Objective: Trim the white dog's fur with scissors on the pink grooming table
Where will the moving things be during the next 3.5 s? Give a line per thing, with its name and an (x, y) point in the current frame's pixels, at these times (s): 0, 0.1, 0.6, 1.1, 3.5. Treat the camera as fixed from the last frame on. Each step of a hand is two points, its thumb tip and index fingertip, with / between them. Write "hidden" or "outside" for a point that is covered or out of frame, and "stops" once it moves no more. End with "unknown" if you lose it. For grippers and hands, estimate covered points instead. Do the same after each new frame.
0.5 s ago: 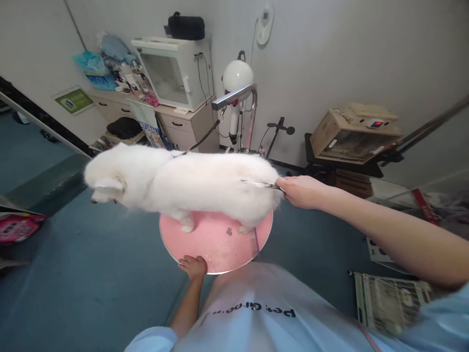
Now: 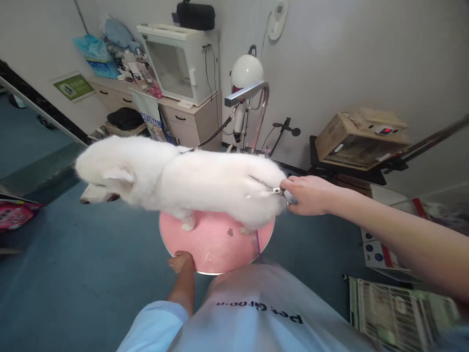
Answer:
silver grooming scissors: (276, 191) (270, 189) (267, 186) (261, 186) (277, 224)
right hand: (288, 201)/(284, 194) (285, 201)/(281, 193) (285, 197)/(279, 193) (276, 198)/(271, 191) (278, 233)/(276, 226)

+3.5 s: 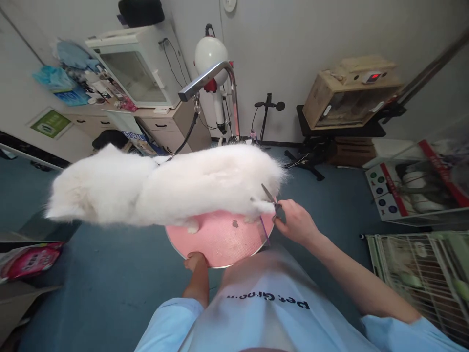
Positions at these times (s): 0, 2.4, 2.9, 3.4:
silver grooming scissors: (275, 204) (267, 198) (255, 207) (258, 211)
right hand: (277, 213)/(274, 206) (271, 212)/(269, 206) (258, 218)/(260, 212) (261, 219)/(261, 215)

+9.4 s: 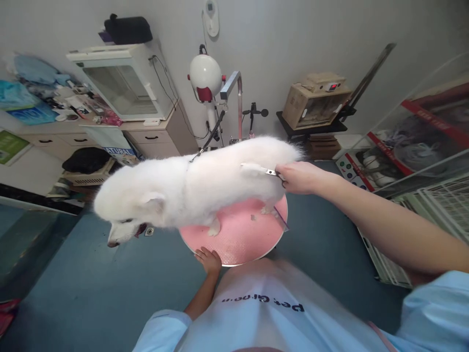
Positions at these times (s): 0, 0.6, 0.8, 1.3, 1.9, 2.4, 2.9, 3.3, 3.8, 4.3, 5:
silver grooming scissors: (270, 172) (262, 170) (256, 173) (257, 172) (252, 178) (254, 181) (249, 184) (244, 186) (241, 184) (236, 189) (229, 192)
left hand: (215, 249)/(207, 244) (212, 252)/(202, 248) (212, 252)/(203, 249) (212, 251)/(203, 249) (211, 254)/(203, 248) (205, 248)/(197, 239) stops
right hand: (282, 184)/(277, 178) (275, 183)/(270, 177) (270, 186)/(265, 177) (269, 183)/(264, 179) (266, 188)/(260, 185) (266, 196)/(260, 191) (255, 200)/(253, 190) (251, 201)/(248, 190) (251, 199)/(247, 194) (242, 205)/(239, 195) (234, 208)/(233, 198)

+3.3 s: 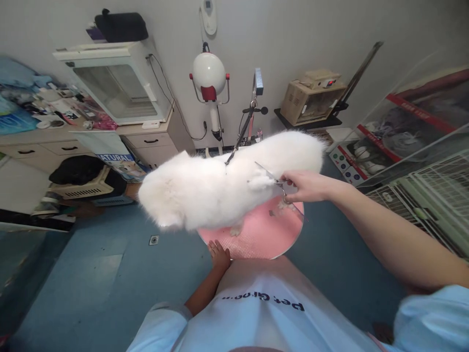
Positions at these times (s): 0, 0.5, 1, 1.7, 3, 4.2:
silver grooming scissors: (277, 182) (274, 180) (270, 186) (264, 189) (251, 198) (261, 193)
right hand: (288, 196)/(281, 186) (287, 194)/(281, 190) (279, 200)/(272, 191) (272, 204)/(268, 194) (267, 206)/(261, 204) (270, 207)/(268, 200)

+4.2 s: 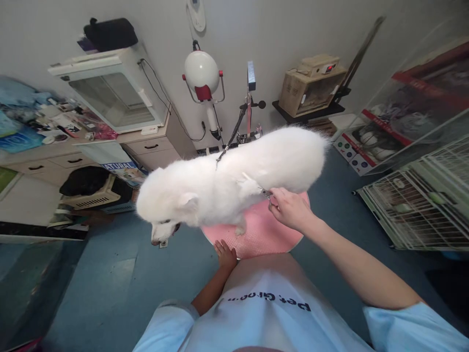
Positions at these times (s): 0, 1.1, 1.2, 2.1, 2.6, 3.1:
silver grooming scissors: (263, 192) (295, 181) (293, 179) (288, 179) (281, 183) (264, 182)
right hand: (273, 205)/(271, 198) (303, 192)/(295, 185) (304, 191)/(295, 182) (301, 191)/(292, 183) (292, 193)/(284, 186) (280, 194)/(272, 187)

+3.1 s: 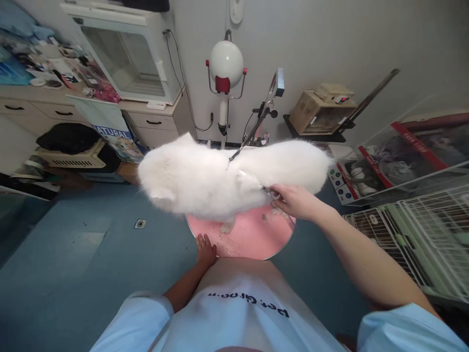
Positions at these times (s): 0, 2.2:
silver grooming scissors: (264, 188) (262, 172)
right hand: (277, 203)/(270, 194) (276, 187)/(269, 180)

